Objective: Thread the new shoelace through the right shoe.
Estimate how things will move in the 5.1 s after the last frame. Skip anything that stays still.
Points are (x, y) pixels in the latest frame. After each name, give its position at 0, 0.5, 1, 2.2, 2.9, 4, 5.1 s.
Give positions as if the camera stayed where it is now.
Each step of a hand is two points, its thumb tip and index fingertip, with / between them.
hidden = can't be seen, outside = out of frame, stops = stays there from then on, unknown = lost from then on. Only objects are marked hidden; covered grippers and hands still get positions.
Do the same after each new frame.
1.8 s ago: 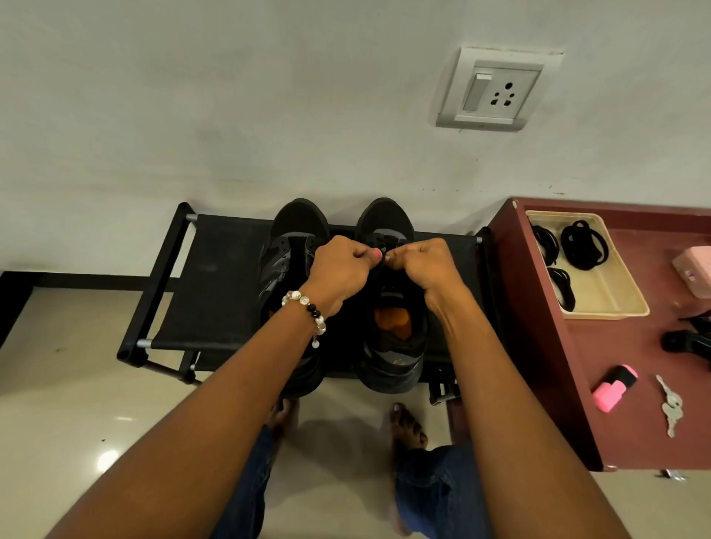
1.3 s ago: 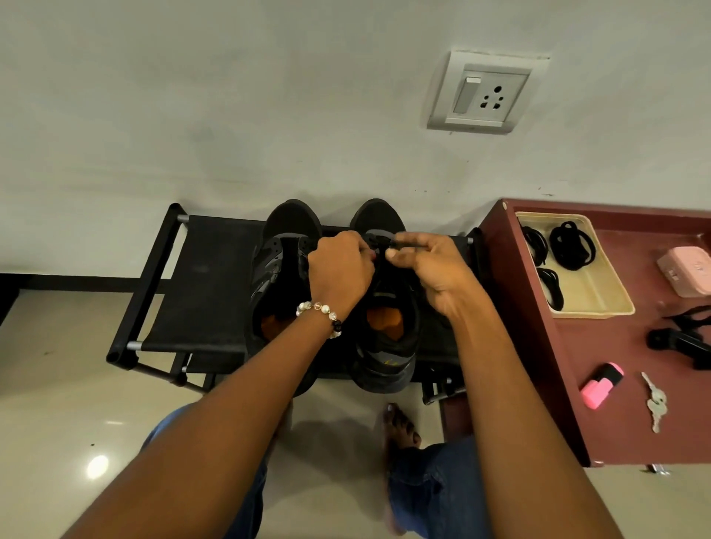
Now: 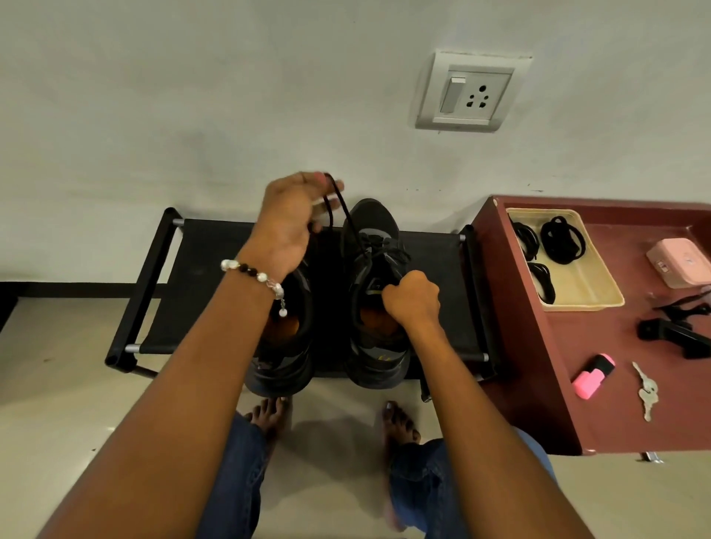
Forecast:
black shoelace: (345, 211) (368, 246) (347, 229) (359, 249) (364, 232) (390, 230) (383, 244)
left hand: (322, 184)/(329, 183) (367, 257)/(359, 244) (337, 207)/(329, 199) (342, 245)/(345, 252) (358, 197)/(362, 202) (386, 231)/(392, 219) (382, 232)/(385, 230)
right hand: (391, 288)/(400, 294) (391, 287)/(399, 293) (391, 289)/(397, 293) (392, 286)/(399, 289) (386, 242)/(391, 233) (398, 216)/(393, 232) (384, 249)/(392, 254)

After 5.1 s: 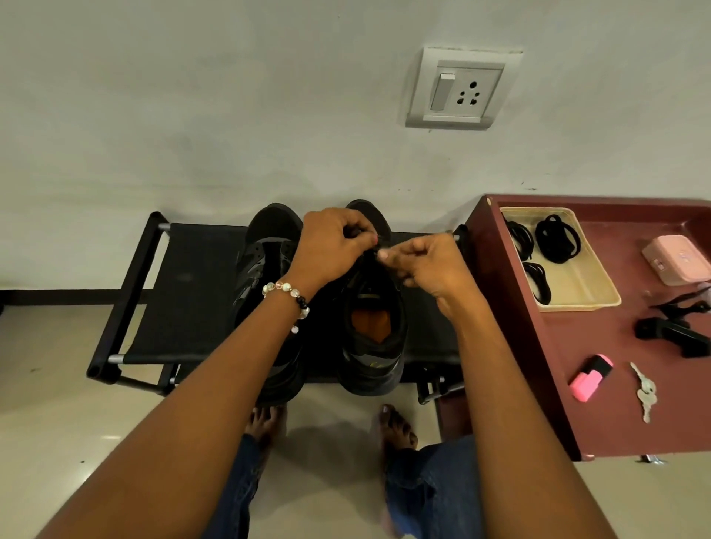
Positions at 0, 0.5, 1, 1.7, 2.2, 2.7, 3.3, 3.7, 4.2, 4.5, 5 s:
black shoelace: (374, 247) (383, 258) (385, 257) (382, 255) (379, 254) (379, 256) (413, 255) (388, 256) (384, 255) (393, 256) (382, 258)
left hand: (373, 234)/(376, 233) (376, 258)/(373, 258) (378, 260)/(378, 261) (377, 260)/(380, 262) (375, 259)/(376, 260) (379, 265)/(375, 260) (378, 294)/(337, 257) (366, 293)/(340, 287) (369, 283)/(338, 271) (358, 285)/(336, 266) (359, 284)/(332, 260)
right hand: (375, 253)/(383, 257) (390, 264)/(388, 267) (391, 262)/(382, 264) (393, 260)/(385, 252) (388, 260)/(384, 254) (386, 262)/(384, 255) (485, 224)/(479, 219) (403, 256)/(401, 260) (414, 256)/(434, 230) (409, 254)/(402, 261) (382, 261)/(382, 260)

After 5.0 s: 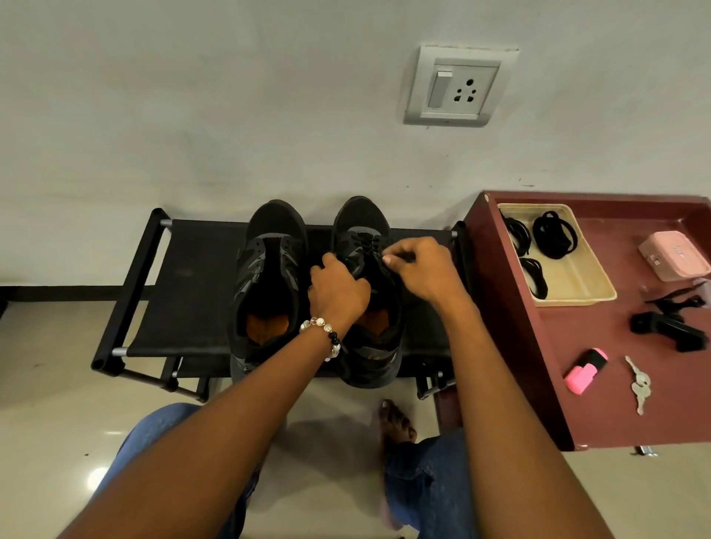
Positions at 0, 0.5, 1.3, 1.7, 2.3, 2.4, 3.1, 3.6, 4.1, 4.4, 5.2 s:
black shoelace: (380, 253) (390, 258) (371, 248) (369, 252) (361, 258) (361, 258) (361, 254) (359, 250) (321, 249) (360, 254) (361, 251)
left hand: (357, 279)/(332, 256) (356, 279)/(333, 257) (375, 273)/(354, 253) (371, 272)/(353, 256) (359, 271)/(353, 256) (362, 275)/(355, 257) (351, 250)/(353, 255) (337, 246)/(335, 265) (274, 182)/(280, 185) (351, 262)/(343, 268) (354, 259)/(352, 255)
right hand: (381, 257)/(380, 255) (402, 261)/(393, 260) (376, 229)/(378, 243) (381, 241)/(376, 236) (366, 262)/(370, 268) (364, 261)/(370, 268) (366, 263)/(362, 268) (365, 286)/(391, 253) (379, 313)/(391, 306) (383, 308)/(382, 305) (385, 301)/(386, 300)

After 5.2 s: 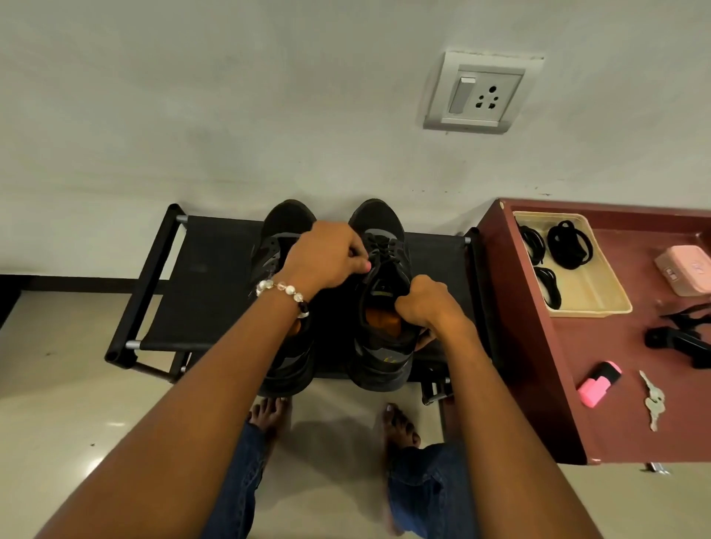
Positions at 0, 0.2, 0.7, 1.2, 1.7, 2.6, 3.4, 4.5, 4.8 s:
black shoelace: (375, 253) (371, 251) (372, 252) (375, 254) (362, 233) (384, 234) (390, 249) (393, 266) (395, 263)
left hand: (369, 261)/(366, 257) (360, 245)/(353, 255) (359, 247)/(339, 268) (357, 255)/(351, 265) (346, 187)/(353, 190) (348, 221)/(345, 205) (386, 254)/(391, 223) (390, 262)/(390, 268) (394, 269)/(396, 268)
right hand: (397, 305)/(398, 304) (397, 301)/(400, 304) (398, 300)/(404, 301) (396, 299)/(403, 298) (393, 266)/(407, 255) (428, 219)/(419, 234) (390, 245)/(398, 247) (395, 278)/(396, 274) (407, 269)/(399, 269)

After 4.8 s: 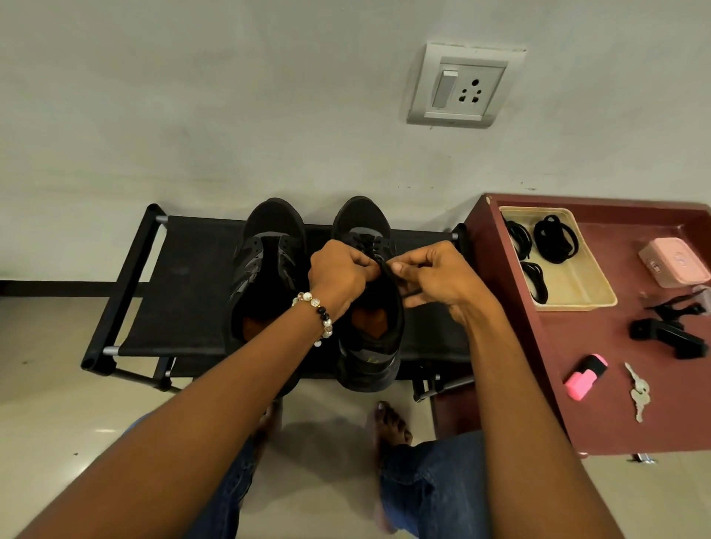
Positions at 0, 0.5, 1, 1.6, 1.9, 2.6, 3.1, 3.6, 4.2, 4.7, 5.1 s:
black shoelace: (381, 260) (380, 259) (415, 258) (410, 264) (404, 265) (415, 275) (402, 282) (408, 282) (387, 244) (388, 255) (387, 254)
left hand: (381, 267)/(382, 265) (376, 262)/(378, 266) (370, 293)/(352, 246) (373, 290)/(336, 248) (375, 292)/(339, 253) (374, 289)/(340, 251) (370, 286)/(346, 271) (364, 286)/(346, 270) (376, 243)/(371, 216) (383, 260)/(399, 237) (393, 242)/(393, 242)
right hand: (393, 266)/(385, 266) (384, 260)/(386, 268) (472, 245)/(468, 240) (438, 253)/(438, 264) (431, 257)/(439, 247) (447, 274)/(463, 266) (409, 282)/(418, 293) (428, 276)/(424, 254) (403, 228)/(406, 216) (379, 251)/(379, 231) (378, 258)/(407, 198)

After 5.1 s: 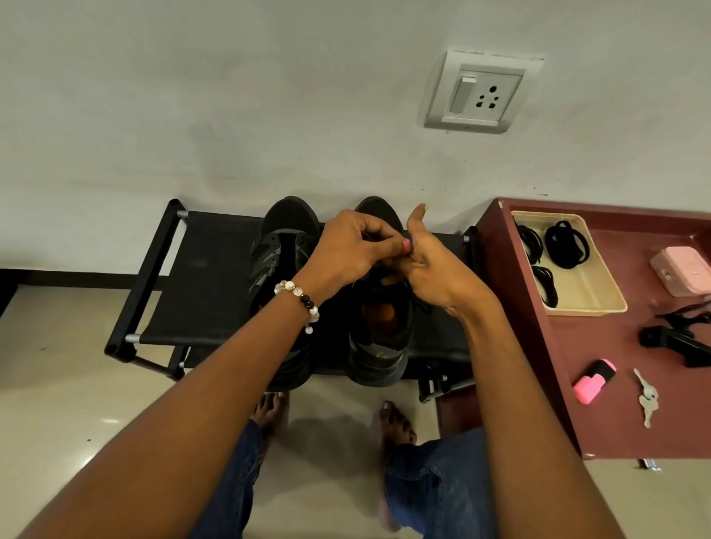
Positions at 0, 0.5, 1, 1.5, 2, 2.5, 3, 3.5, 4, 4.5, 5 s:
black shoelace: (402, 253) (386, 244) (383, 265) (372, 261) (368, 261) (367, 261) (374, 262) (368, 215) (358, 179) (400, 86) (385, 62)
left hand: (409, 241)/(409, 242) (382, 232)/(381, 237) (385, 271)/(374, 260) (371, 269)/(366, 262) (361, 270)/(362, 263) (361, 267)/(362, 263) (368, 261)/(368, 264) (363, 156)/(372, 165) (381, 31)/(393, 29) outside outside
right hand: (392, 258)/(423, 199) (387, 248)/(387, 238) (388, 265)/(386, 268) (371, 263)/(367, 262) (361, 268)/(367, 267) (359, 268)/(362, 271) (367, 274)/(366, 270) (393, 301)/(417, 269) (390, 299)/(417, 293) (396, 310)/(424, 273) (397, 302)/(424, 273)

